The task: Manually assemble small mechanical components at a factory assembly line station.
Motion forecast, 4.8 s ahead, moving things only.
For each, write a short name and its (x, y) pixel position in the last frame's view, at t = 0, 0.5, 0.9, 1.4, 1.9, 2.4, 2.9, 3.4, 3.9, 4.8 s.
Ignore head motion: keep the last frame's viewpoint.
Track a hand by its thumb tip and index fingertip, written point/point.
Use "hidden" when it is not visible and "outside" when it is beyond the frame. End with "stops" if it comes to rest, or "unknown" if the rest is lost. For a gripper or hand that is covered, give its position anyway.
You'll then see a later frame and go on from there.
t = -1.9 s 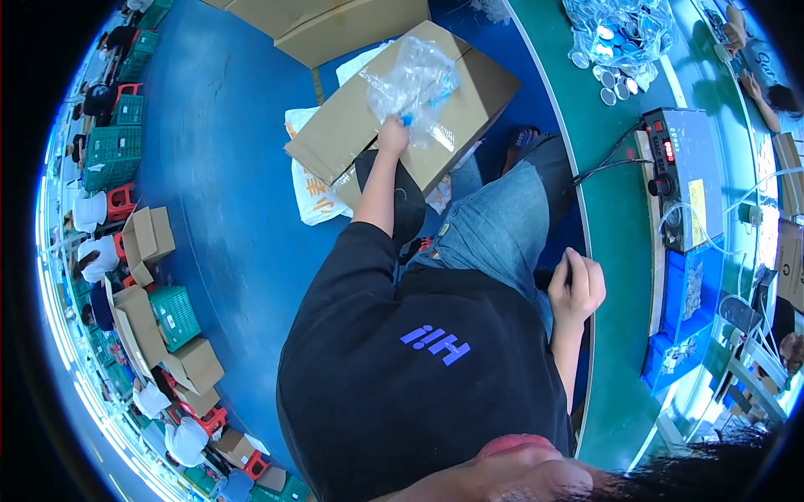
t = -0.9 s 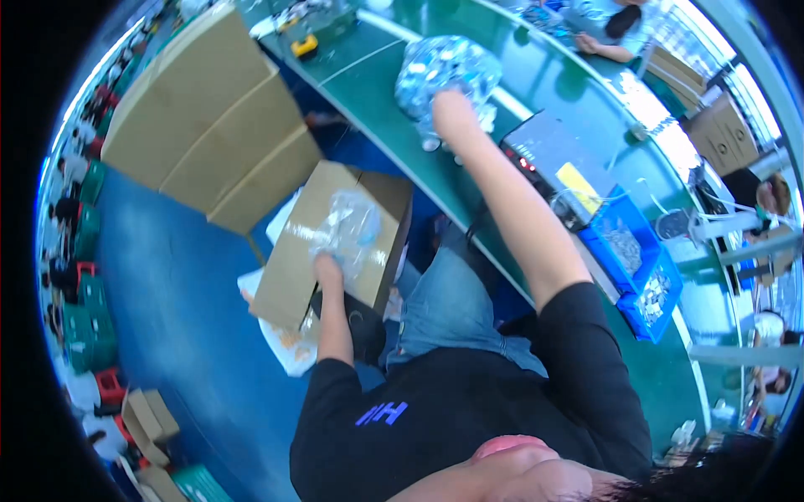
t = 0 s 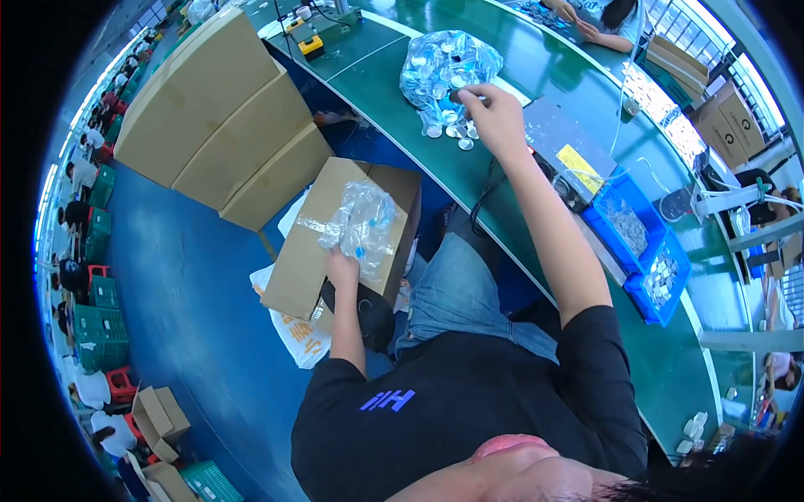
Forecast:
small round metal disc: (459, 95) (527, 256) (537, 271) (537, 278) (537, 278) (535, 281) (532, 282) hidden hidden hidden
left hand: (348, 252)/(347, 250) (513, 268)/(520, 260) (523, 282)/(528, 276) (525, 286)/(530, 281) (529, 287)/(532, 284) (522, 289)/(526, 286) (520, 288)/(524, 285) (406, 253)/(408, 249) (349, 249)/(347, 252) (348, 270)/(342, 264)
right hand: (464, 98)/(464, 99) (530, 258)/(528, 245) (541, 271)/(541, 260) (541, 276)/(540, 269) (539, 275)/(539, 268) (540, 277)/(539, 270) (531, 282)/(530, 268) (482, 152)/(481, 152) (502, 203)/(498, 190) (457, 96)/(460, 92)

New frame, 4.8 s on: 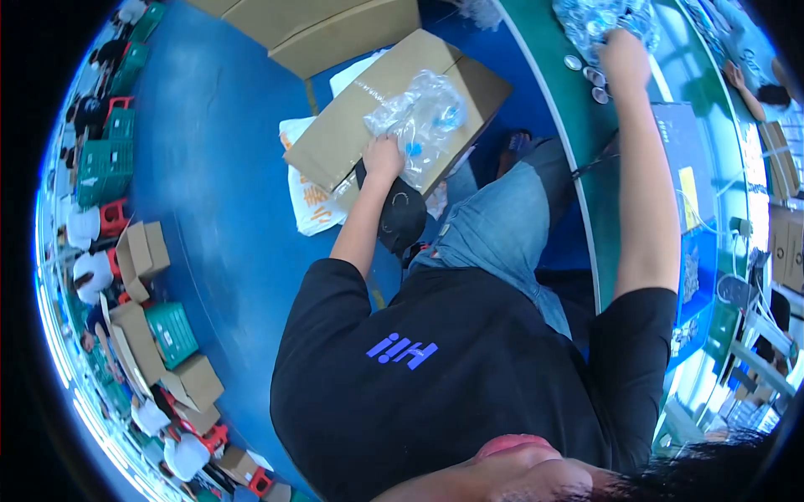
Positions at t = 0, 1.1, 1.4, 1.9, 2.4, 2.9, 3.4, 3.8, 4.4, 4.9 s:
left hand: (394, 153)/(389, 144) (578, 276)/(583, 279) (593, 282)/(596, 286) (601, 251)/(603, 252) (553, 233)/(559, 233) (514, 183)/(519, 180) (522, 184)/(527, 183) (529, 186)/(535, 184) (517, 185)/(525, 180) (508, 194)/(505, 196)
right hand: (603, 45)/(607, 43) (571, 302)/(601, 289) (589, 311)/(612, 296) (624, 285)/(630, 283) (595, 333)/(601, 332) (615, 329)/(617, 325) (620, 314)/(625, 310) (616, 312)/(623, 306) (608, 315)/(618, 310) (600, 296)/(616, 302)

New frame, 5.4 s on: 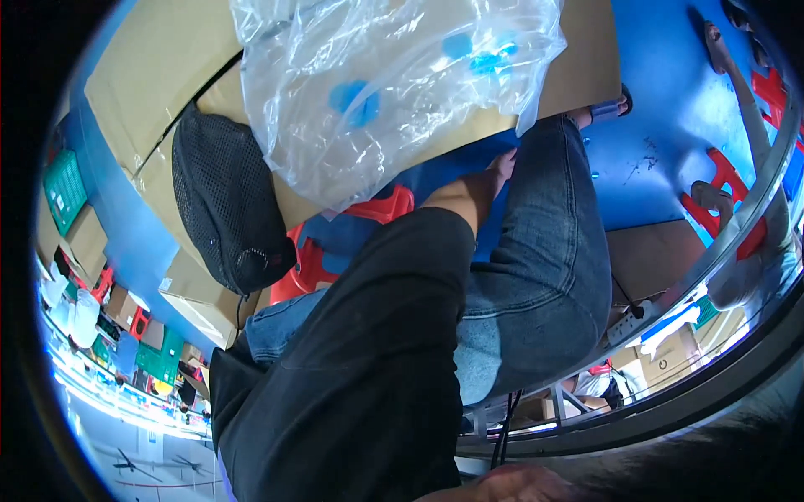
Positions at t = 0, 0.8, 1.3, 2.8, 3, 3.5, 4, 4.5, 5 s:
small round metal disc: hidden hidden hidden (500, 193) (441, 410) (366, 485) outside outside (637, 489)
left hand: (506, 169)/(518, 163) (498, 196)/(510, 184) (490, 182)/(491, 179) (494, 190)/(495, 186) (426, 388)/(441, 383) (376, 463)/(387, 457) (405, 489)/(410, 484) (413, 491)/(415, 493) (346, 318)/(349, 303)
right hand: (537, 430)/(556, 434) (521, 325)/(559, 318) (540, 125)/(573, 120) (486, 452)/(491, 463) (413, 461)/(432, 471) (360, 480)/(380, 494) (408, 493)/outside (420, 498)/outside (617, 482)/(641, 455)

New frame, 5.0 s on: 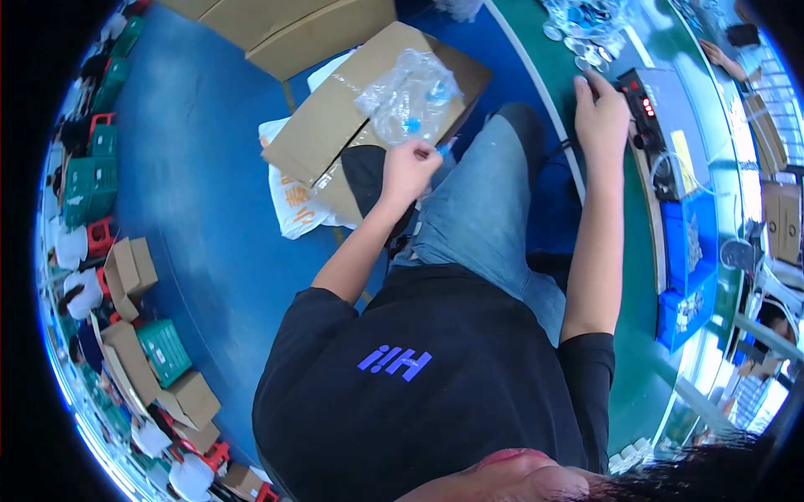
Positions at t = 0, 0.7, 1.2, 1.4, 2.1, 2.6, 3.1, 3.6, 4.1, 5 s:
clear plastic bag: (411, 98) (407, 99) (425, 106) stops
small round metal disc: hidden hidden hidden hidden hidden hidden outside outside (598, 164) (602, 215)
left hand: (436, 162)/(435, 160) (389, 125)/(387, 128) (412, 81)/(413, 77) (554, 16)/(550, 11) outside (542, 6)/outside (553, 5)/outside (556, 2)/outside (591, 142)/(598, 131) (589, 218)/(592, 213)
right hand: (574, 87)/(579, 82) (560, 144)/(571, 124) (552, 145)/(562, 127) (554, 147)/(563, 133) (546, 130)/(554, 122) (539, 134)/(547, 125) (545, 137)/(554, 128) (541, 137)/(553, 124) (593, 177)/(616, 156) (595, 224)/(614, 205)

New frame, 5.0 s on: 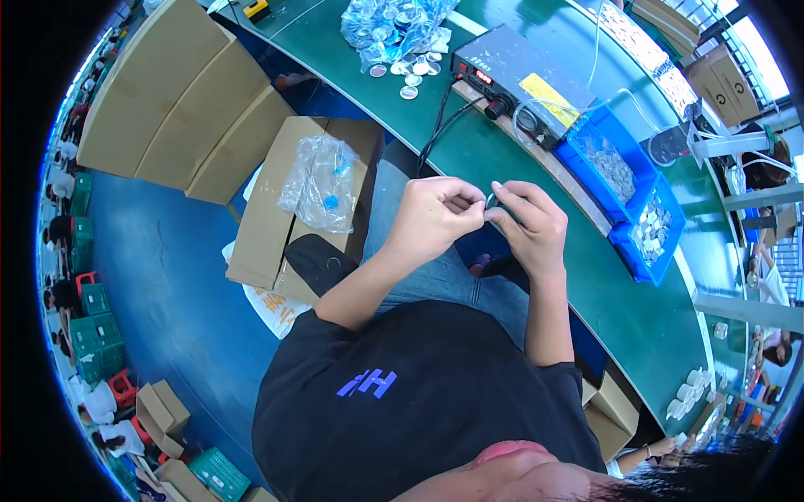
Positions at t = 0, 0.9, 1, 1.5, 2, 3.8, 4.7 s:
left hand: (476, 211)/(480, 204) (476, 217)/(482, 214) (475, 220)/(482, 216) (472, 212)/(476, 206) (476, 214)/(482, 203) (323, 195)/(325, 198) (258, 199)/(254, 190)
right hand: (487, 212)/(493, 186) (487, 217)/(495, 190) (487, 219)/(495, 192) (489, 224)/(494, 196) (490, 218)/(490, 202) (441, 265)/(439, 249) (704, 267)/(706, 268)

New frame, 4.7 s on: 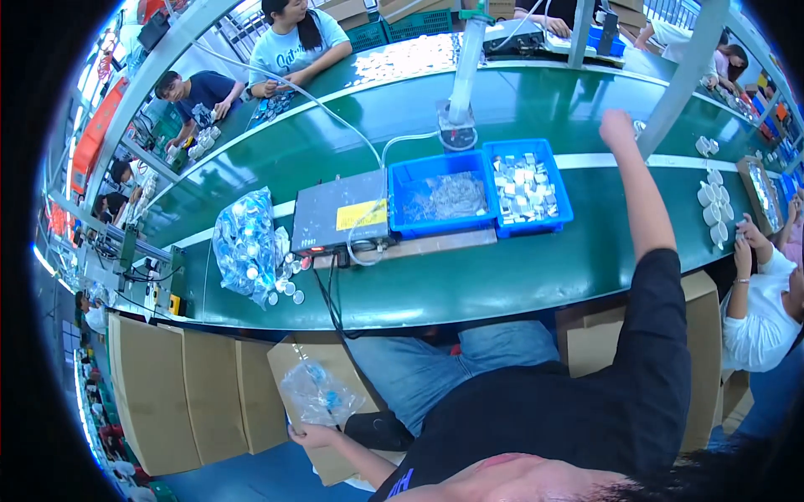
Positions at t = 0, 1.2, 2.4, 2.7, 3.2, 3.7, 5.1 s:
white cylindrical housing: (637, 128) (618, 151) (612, 148) (609, 150) (603, 152) (517, 267) (449, 148)
left hand: (296, 428)/(289, 424) (438, 300)/(439, 298) (427, 284)/(425, 284) (425, 282)/(424, 282) (418, 288)/(419, 289) (483, 317)/(466, 290) (469, 167)/(437, 135)
right hand: (608, 126)/(611, 123) (583, 155)/(583, 135) (605, 151)/(604, 137) (604, 151)/(603, 137) (600, 154)/(599, 139) (536, 278)/(520, 250) (488, 165)/(472, 139)

